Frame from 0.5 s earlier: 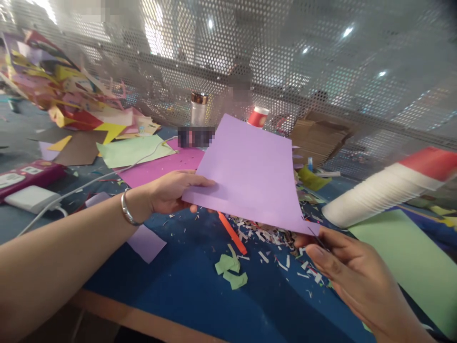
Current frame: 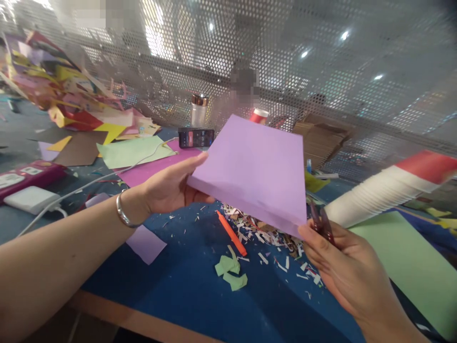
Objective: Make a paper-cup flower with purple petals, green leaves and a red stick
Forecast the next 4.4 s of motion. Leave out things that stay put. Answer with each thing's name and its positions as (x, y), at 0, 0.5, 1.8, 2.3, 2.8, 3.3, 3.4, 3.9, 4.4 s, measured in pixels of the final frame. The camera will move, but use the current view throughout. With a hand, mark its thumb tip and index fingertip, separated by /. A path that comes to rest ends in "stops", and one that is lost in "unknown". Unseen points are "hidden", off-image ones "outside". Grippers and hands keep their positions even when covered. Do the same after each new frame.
large purple paper sheet: (256, 172) (238, 164) (228, 180) (229, 181) (230, 183) (231, 182) stops
dark red-handled scissors: (321, 224) hidden (286, 250) (286, 251) (287, 252) (287, 252) stops
left hand: (212, 162)/(223, 170) (248, 204)/(252, 210) (242, 204)/(248, 214) (243, 210)/(248, 221) (242, 210)/(248, 217) (244, 212)/(251, 220) (246, 213)/(251, 222) (245, 213)/(247, 221) (246, 213)/(249, 217)

